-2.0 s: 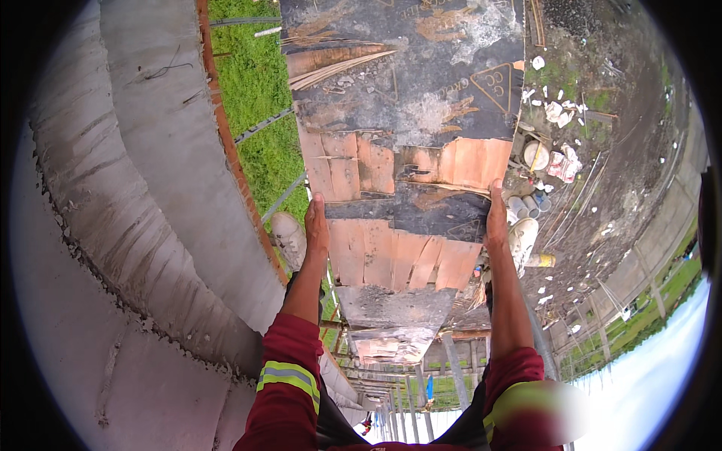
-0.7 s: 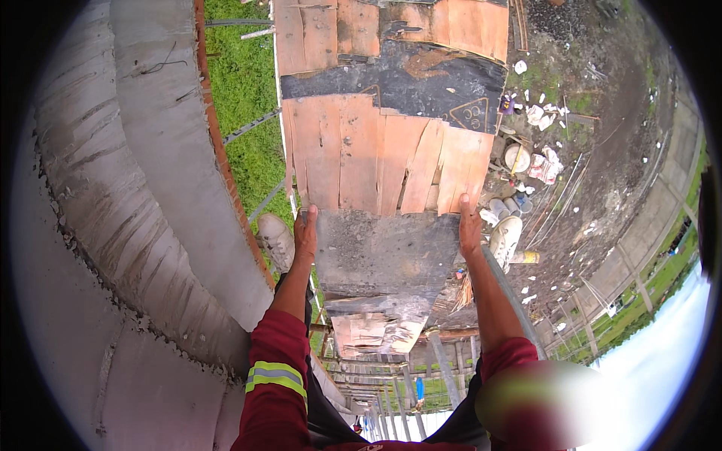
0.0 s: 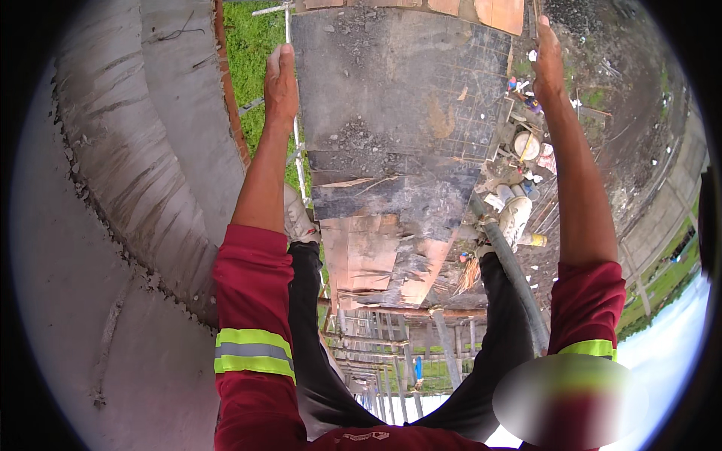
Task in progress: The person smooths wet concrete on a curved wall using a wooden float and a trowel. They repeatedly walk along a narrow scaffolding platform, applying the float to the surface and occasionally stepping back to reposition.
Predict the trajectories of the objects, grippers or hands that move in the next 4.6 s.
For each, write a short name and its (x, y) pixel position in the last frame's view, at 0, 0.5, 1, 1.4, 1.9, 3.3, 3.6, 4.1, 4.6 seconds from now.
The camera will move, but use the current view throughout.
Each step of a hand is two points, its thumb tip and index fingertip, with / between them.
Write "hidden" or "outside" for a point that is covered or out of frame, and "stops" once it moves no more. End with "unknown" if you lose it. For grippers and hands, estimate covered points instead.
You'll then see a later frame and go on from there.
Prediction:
long worn plywood plank: (397, 118) (403, 132) (406, 147) (406, 134) (408, 163) (401, 149) (407, 129) outside outside
left hand: (285, 49)/(285, 48) (316, 153)/(318, 153) (321, 107)/(321, 121) (323, 118)/(305, 131) (325, 90)/(310, 93) (331, 113)/(320, 114) (332, 114)/(322, 116) (402, 325)/(298, 273) unknown
right hand: (543, 22)/(538, 22) (472, 169)/(483, 175) (499, 126)/(485, 136) (500, 118)/(482, 125) (503, 97)/(492, 104) (492, 221)/(510, 198) (516, 404)/(537, 387) (517, 371)/(534, 362) (512, 350)/(533, 330)

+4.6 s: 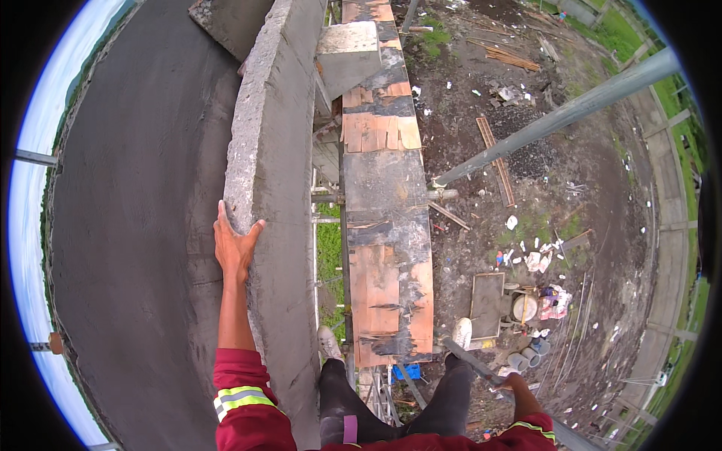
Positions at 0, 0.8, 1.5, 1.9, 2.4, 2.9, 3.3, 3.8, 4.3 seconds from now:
wooden float with trowel: hidden (257, 59) (257, 59) (257, 59) (257, 59) (272, 59) (269, 79) (255, 38) (263, 1)
left hand: (262, 224)/(220, 203) (265, 231)/(223, 207) (275, 241)/(230, 222) (283, 152)/(242, 140) (270, 119)/(244, 121) (268, 80)/(264, 80) (272, 90)/(274, 96) (265, 54)/(256, 56) (273, 16)/(265, 17)
right hand: (493, 393)/(509, 380) (645, 63)/(649, 70) (655, 92)/(655, 95) (655, 97)/(654, 102) (665, 126)/(664, 150) (669, 150)/(671, 183) (679, 176)/(677, 211) (676, 188)/(670, 223) (675, 196)/(675, 228)

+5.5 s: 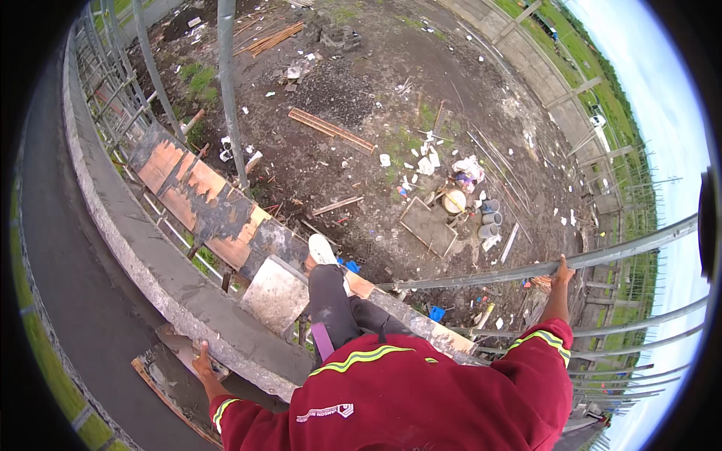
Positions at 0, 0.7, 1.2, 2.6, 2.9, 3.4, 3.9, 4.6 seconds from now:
wooden float with trowel: (190, 350) (209, 350) (214, 358) (75, 159) stops
mortar-covered square board: (180, 389) (180, 389) (180, 389) (180, 389) (199, 393) (228, 379) (105, 261) (74, 206)
left hand: (203, 341)/(205, 351) (221, 344)/(218, 351) (221, 356)/(219, 361) (90, 212)/(88, 216) (146, 350)/(148, 360) (204, 392)/(208, 398) (59, 245)/(53, 244) (109, 193)/(94, 202)
right hand: (562, 254)/(565, 257) (379, 67)/(389, 53) outside outside (192, 22)/(205, 16) outside outside/(346, 7) (312, 7)/(332, 16)

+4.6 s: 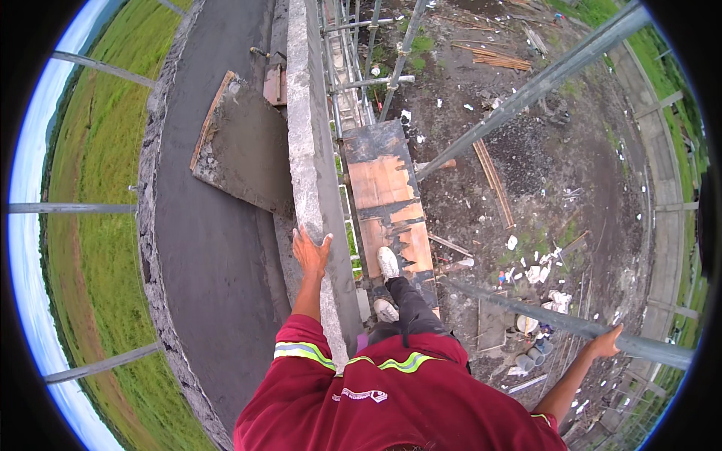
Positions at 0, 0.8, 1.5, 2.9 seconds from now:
left hand: (330, 237)/(298, 223) (331, 262)/(300, 251) (332, 263)/(301, 253) unknown
right hand: (620, 322)/(617, 332) (624, 317)/(625, 325) stops

